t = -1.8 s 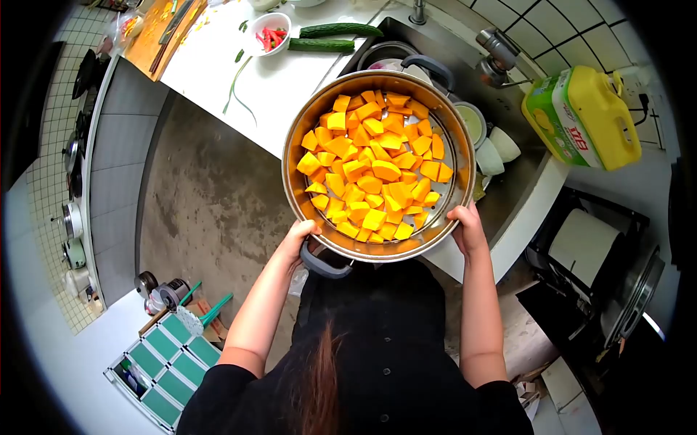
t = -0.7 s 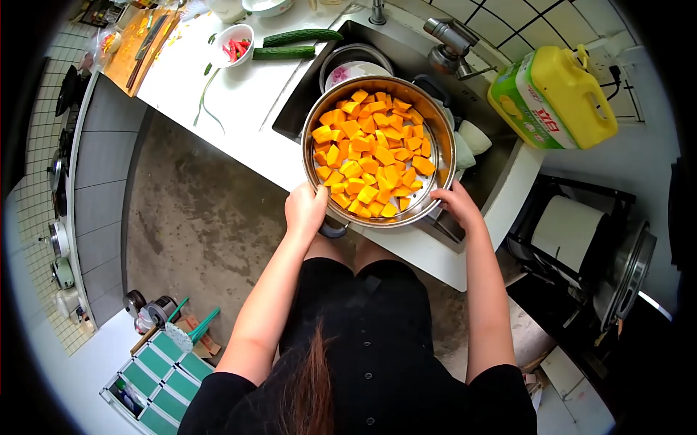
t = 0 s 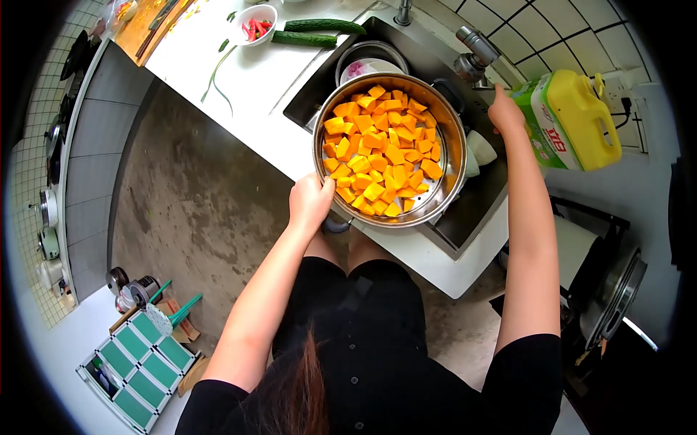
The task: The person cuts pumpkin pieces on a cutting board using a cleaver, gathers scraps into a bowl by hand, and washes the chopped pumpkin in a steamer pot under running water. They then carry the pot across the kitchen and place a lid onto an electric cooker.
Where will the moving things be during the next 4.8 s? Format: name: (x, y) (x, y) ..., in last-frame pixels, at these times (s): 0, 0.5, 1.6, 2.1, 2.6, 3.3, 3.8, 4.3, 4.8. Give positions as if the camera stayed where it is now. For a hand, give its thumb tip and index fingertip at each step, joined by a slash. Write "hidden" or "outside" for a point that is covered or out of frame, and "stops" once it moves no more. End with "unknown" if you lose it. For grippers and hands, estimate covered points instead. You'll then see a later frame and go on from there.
right hand: (499, 107)/(496, 87) (480, 88)/(469, 83) (436, 134)/(437, 135) (435, 142)/(438, 141) (437, 140)/(439, 140) (406, 120)/(415, 101) (383, 123)/(385, 110) (428, 85)/(411, 89) (404, 105)/(411, 103)

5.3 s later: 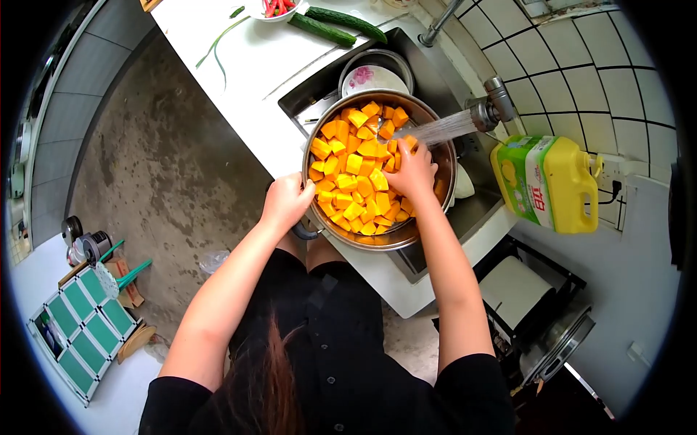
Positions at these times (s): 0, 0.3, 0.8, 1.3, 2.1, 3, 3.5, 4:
chopped pumpkin pieces: (365, 170) (367, 169) (370, 172) (373, 172) (374, 171) (373, 169) (376, 166) (380, 166)
right hand: (385, 173)/(399, 142) (396, 146)/(401, 131) (352, 137)/(379, 104) (360, 144)/(374, 124) (430, 117)/(424, 126) (384, 152)/(382, 129) (423, 112)/(415, 120) (456, 131)/(457, 126)

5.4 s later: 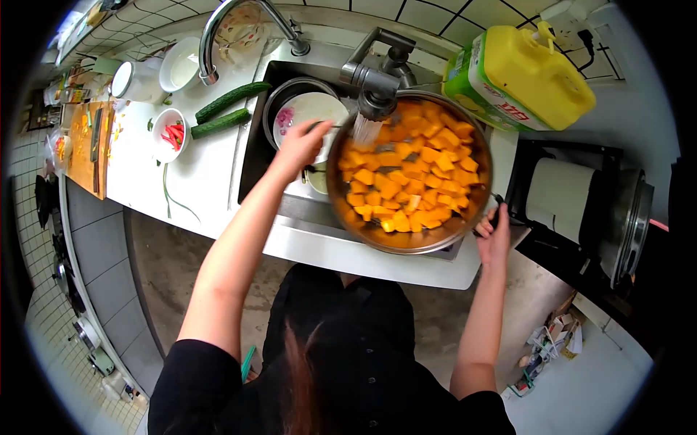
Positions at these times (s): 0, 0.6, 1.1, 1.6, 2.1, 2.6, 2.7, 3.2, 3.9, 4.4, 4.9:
steel steamer pot for pumpkin: (409, 172) (341, 168) (326, 156) (330, 169) (360, 233) (382, 221) (370, 220) (328, 246) (338, 239) (333, 229) (344, 227)
chopped pumpkin pieces: (409, 170) (348, 173) (334, 161) (338, 171) (364, 233) (381, 225) (370, 224) (332, 252) (336, 243) (335, 233) (343, 231)
thin metal faucet lever: hidden hidden (425, 78) (388, 60) (388, 60) hidden hidden hidden hidden hidden hidden
left hand: (327, 123)/(325, 136) (250, 138)/(244, 153) (226, 168)/(222, 187) (232, 183)/(236, 199) (266, 257)/(276, 267) (323, 288)/(335, 292) (324, 291)/(337, 293) (302, 311)/(314, 311) (311, 303)/(323, 304) (304, 290)/(315, 290) (314, 292)/(326, 290)
right hand: (503, 205)/(494, 214) (440, 154)/(431, 162) (412, 94)/(431, 84) (422, 104)/(420, 115) (460, 150)/(462, 166) (402, 129)/(410, 137) (388, 126)/(397, 134) (312, 161)/(324, 162) (326, 150)/(339, 152) (327, 143)/(339, 146) (335, 135)/(349, 138)

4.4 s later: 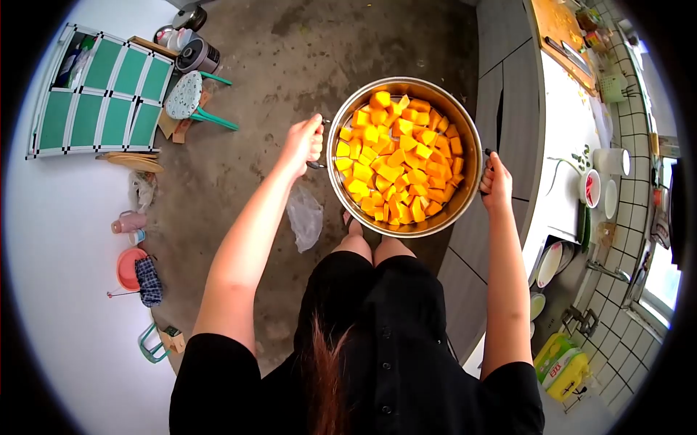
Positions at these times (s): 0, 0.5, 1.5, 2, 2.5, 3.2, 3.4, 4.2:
steel steamer pot for pumpkin: (404, 157) (417, 168) (412, 154) (410, 168) (422, 159) (413, 152) (427, 136) (578, 108)
chopped pumpkin pieces: (399, 159) (411, 166) (410, 156) (405, 168) (411, 163) (408, 154) (423, 137) (577, 108)
left hand: (317, 115)/(316, 132) (316, 127)/(317, 145) (316, 118)/(316, 136) (328, 127)/(327, 144) (341, 109)/(337, 126) (327, 95)/(324, 112) (345, 68)/(340, 84) (552, 50)/(549, 54)
right hand: (498, 154)/(495, 168) (516, 161)/(513, 177) (512, 149)/(511, 165) (502, 158)/(499, 173) (521, 157)/(518, 173) (509, 164)/(505, 180) (521, 161)/(516, 176) (606, 161)/(603, 161)

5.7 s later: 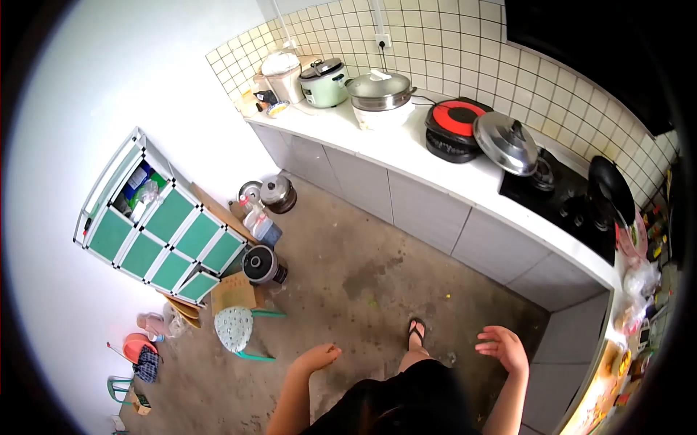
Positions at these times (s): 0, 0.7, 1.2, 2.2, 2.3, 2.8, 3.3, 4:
glass lid with white handle: (379, 85) (379, 85) (379, 85) (379, 85) (379, 85) (379, 85) (375, 87) (446, 89)
left hand: (339, 352)/(335, 355) (279, 257)/(278, 267) (295, 162)/(294, 170) (313, 139)/(313, 146) (308, 142)/(308, 149) (302, 139)/(302, 146) (301, 139)/(301, 146) (319, 110)/(320, 112)
right hand: (497, 334)/(488, 329) (359, 154)/(361, 158) (383, 126)/(386, 130) (373, 124)/(374, 125) (373, 124)/(374, 126) (372, 73)/(376, 65) (383, 77)/(390, 73) (446, 91)/(458, 90)

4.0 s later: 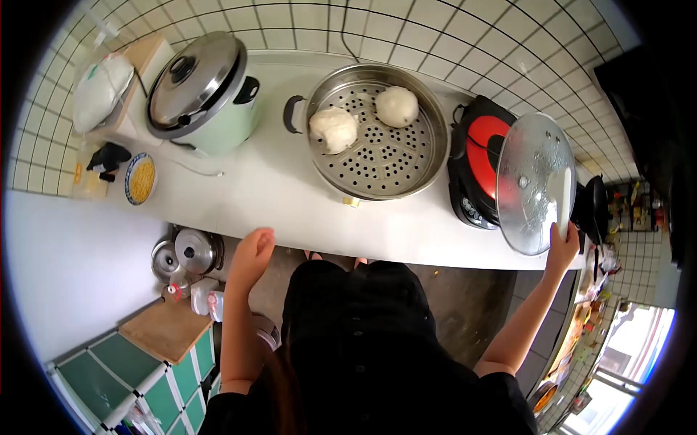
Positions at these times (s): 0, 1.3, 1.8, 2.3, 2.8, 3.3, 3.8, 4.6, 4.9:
glass lid with white handle: (536, 184) (493, 233) (494, 250) (482, 229) (451, 200) (437, 199) (452, 239) (527, 214) (530, 170)
steel steamer tray with two buns: (376, 132) (376, 132) (364, 124) (257, 214) (245, 223) (245, 209) stops
left hand: (272, 241)/(271, 235) (337, 173)/(340, 175) (315, 180)/(322, 180) (233, 277)/(241, 273) (232, 276)/(239, 271) (226, 254)/(235, 255) (254, 261)/(242, 286) (333, 264)/(321, 279) (340, 279)/(336, 295)
right hand: (554, 225)/(565, 221) (514, 271)/(526, 264) (512, 286)/(524, 279) (507, 266)/(519, 256) (486, 235)/(500, 222) (471, 234)/(486, 221) (473, 281)/(492, 273) (541, 241)/(552, 233) (548, 188)/(555, 181)

